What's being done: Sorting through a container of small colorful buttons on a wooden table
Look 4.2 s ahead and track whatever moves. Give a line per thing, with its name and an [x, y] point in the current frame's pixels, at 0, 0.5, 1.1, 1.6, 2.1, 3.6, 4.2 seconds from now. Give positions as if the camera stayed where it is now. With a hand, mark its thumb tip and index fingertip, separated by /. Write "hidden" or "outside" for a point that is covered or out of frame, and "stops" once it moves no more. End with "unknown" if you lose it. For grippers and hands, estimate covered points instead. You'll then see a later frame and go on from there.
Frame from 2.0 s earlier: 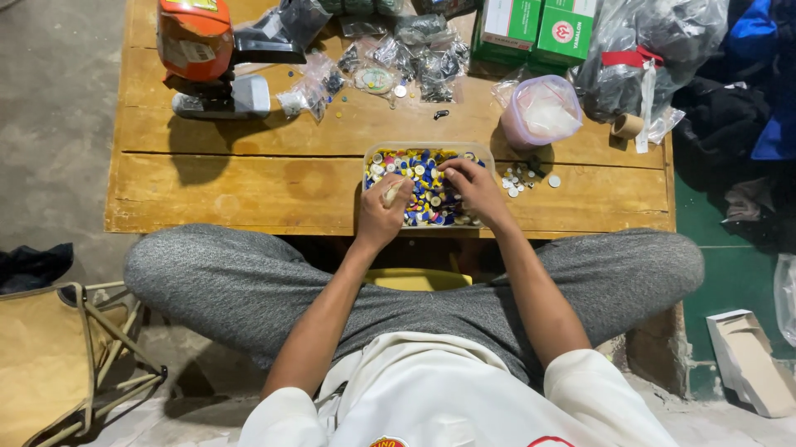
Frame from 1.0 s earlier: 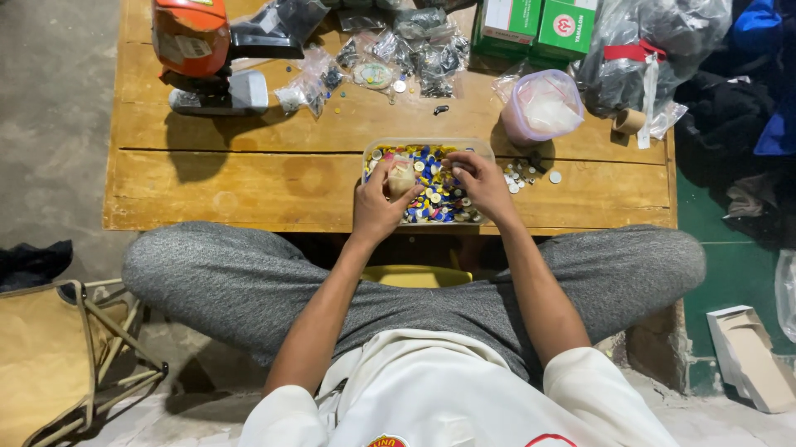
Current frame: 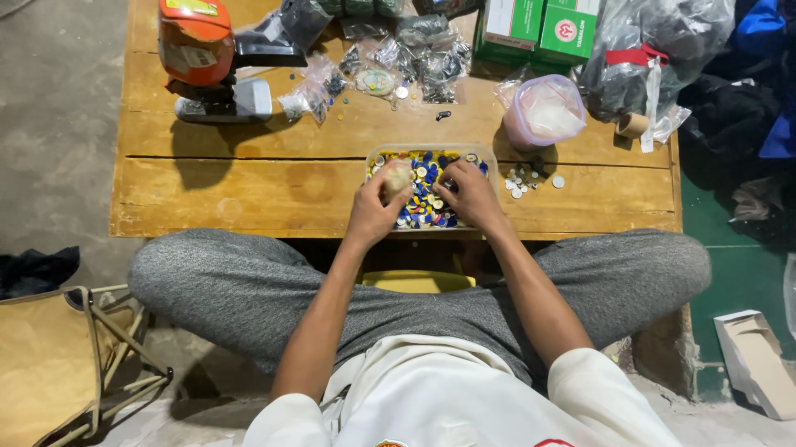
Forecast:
small clear bag of cream buttons: [397, 179] [420, 195] [417, 201] [419, 199] [418, 208] [422, 204] [420, 201]
left hand: [413, 191]/[400, 167] [441, 208]/[435, 184] [427, 211]/[432, 190] [422, 213]/[432, 189] [429, 218]/[436, 195] [435, 218]/[434, 194] [440, 215]/[433, 188]
right hand: [437, 189]/[441, 181] [443, 177]/[445, 168] [432, 201]/[427, 190] [429, 202]/[426, 196] [427, 204]/[425, 193] [434, 201]/[429, 194] [436, 198]/[431, 193]

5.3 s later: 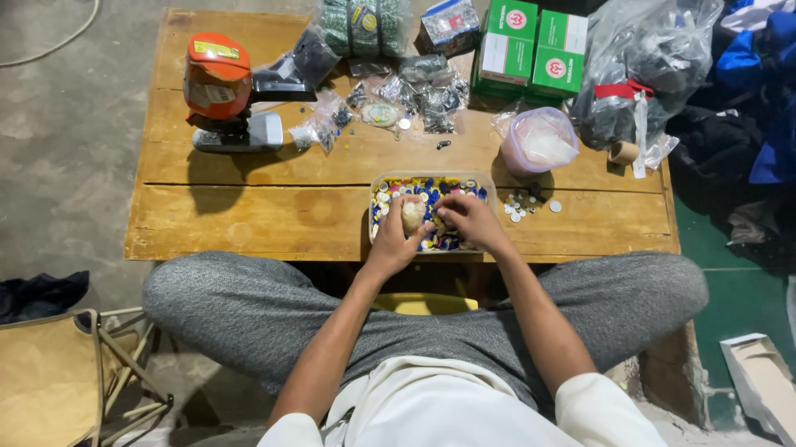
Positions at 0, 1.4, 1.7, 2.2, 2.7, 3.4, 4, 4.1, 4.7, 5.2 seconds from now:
small clear bag of cream buttons: [412, 214] [394, 211] [399, 213] [399, 214] [404, 220] [409, 217] [417, 223] [418, 224] stops
left hand: [435, 226]/[417, 201] [410, 205]/[401, 198] [418, 209]/[408, 201] [420, 210]/[410, 203] [424, 216]/[417, 211] [424, 217]/[417, 203] [434, 226]/[429, 213] [437, 232]/[432, 214] [436, 237]/[428, 217] [430, 228]/[435, 218]
right hand: [439, 214]/[433, 203] [415, 208]/[414, 203] [428, 217]/[427, 215] [434, 212]/[433, 210] [440, 211]/[430, 202] [438, 218]/[432, 211] [443, 203]/[441, 191] [441, 205]/[444, 193] [428, 225]/[426, 218] [433, 227]/[422, 216]

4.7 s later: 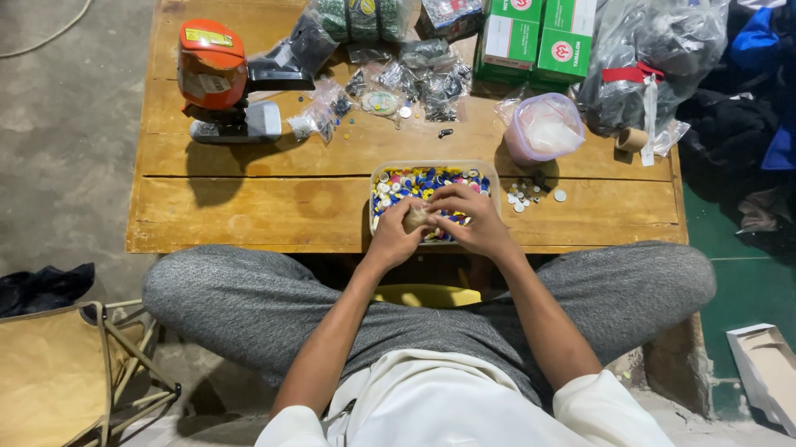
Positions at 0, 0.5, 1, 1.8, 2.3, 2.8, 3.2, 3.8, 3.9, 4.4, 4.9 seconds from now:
left hand: [437, 228]/[429, 208] [430, 220]/[436, 209] [429, 224]/[435, 207] [432, 209]/[437, 203] stops

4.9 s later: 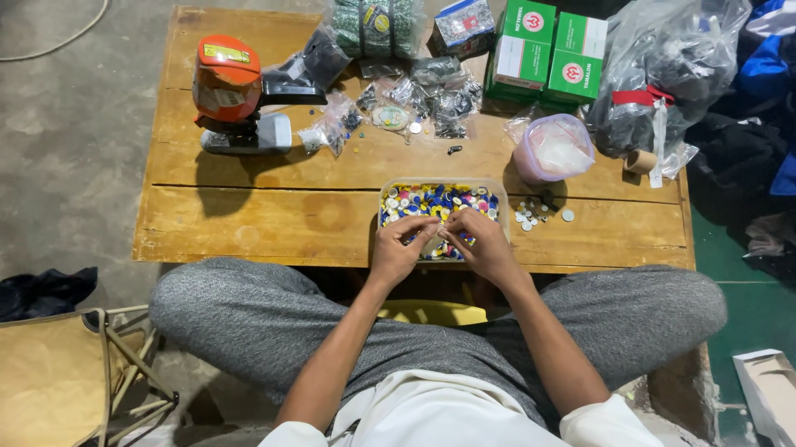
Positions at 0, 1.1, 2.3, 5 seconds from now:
small clear bag of cream buttons: [432, 241] [434, 240] [381, 160] [364, 137]
left hand: [437, 226]/[439, 219] [435, 225]/[438, 218] [364, 191]/[341, 170] [422, 228]/[426, 219]
right hand: [443, 233]/[446, 233] [444, 228]/[441, 224] [386, 156]/[392, 152] [716, 221]/[709, 209]

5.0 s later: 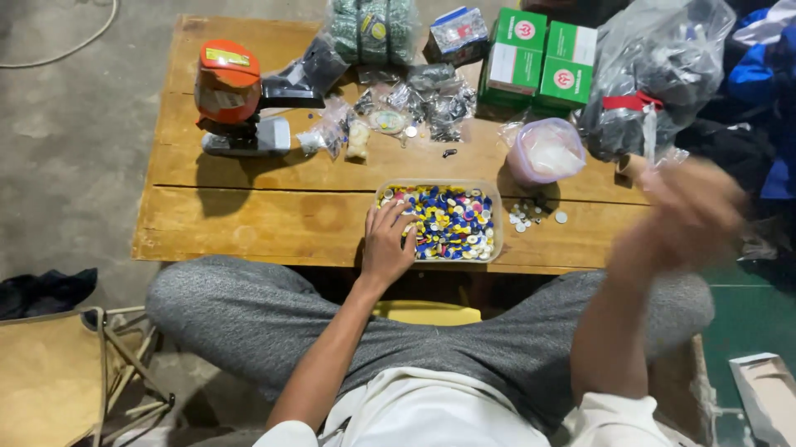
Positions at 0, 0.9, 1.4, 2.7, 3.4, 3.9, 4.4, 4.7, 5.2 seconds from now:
small clear plastic bag: hidden [527, 149] [419, 212] [423, 237] [425, 241] [425, 236] [424, 219] stops
left hand: [413, 226]/[416, 217] [438, 227]/[441, 217] [410, 198]/[418, 190] [438, 250]/[431, 216] [441, 252]/[436, 223] [433, 250]/[434, 224] [410, 216]/[412, 207] [413, 223]/[413, 207] [429, 236]/[425, 202]
right hand: [688, 212]/[680, 200] [530, 164]/[527, 155] [431, 233]/[433, 228] [439, 238]/[437, 234] [448, 246]/[431, 234] [462, 251]/[436, 229] [460, 243]/[437, 218] [449, 239]/[440, 221] [440, 232]/[434, 223]

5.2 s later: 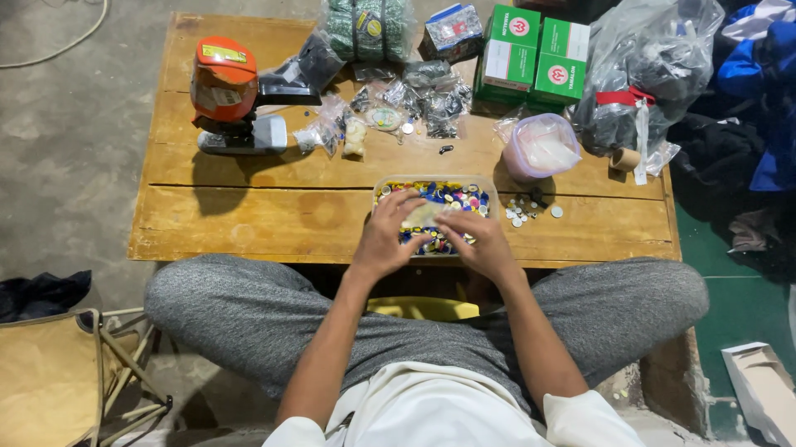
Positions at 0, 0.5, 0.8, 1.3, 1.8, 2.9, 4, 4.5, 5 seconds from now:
left hand: [430, 234]/[426, 199] [425, 245]/[434, 213] [426, 247]/[434, 212] [427, 242]/[430, 210] [434, 229]/[430, 200] [438, 223]/[425, 193] stops
right hand: [440, 229]/[435, 221] [432, 242]/[423, 231] [435, 240]/[425, 230] [442, 232]/[431, 221] [436, 232]/[435, 206] [440, 207]/[440, 199] [446, 211]/[439, 202] [444, 212]/[438, 202] [443, 228]/[441, 214]

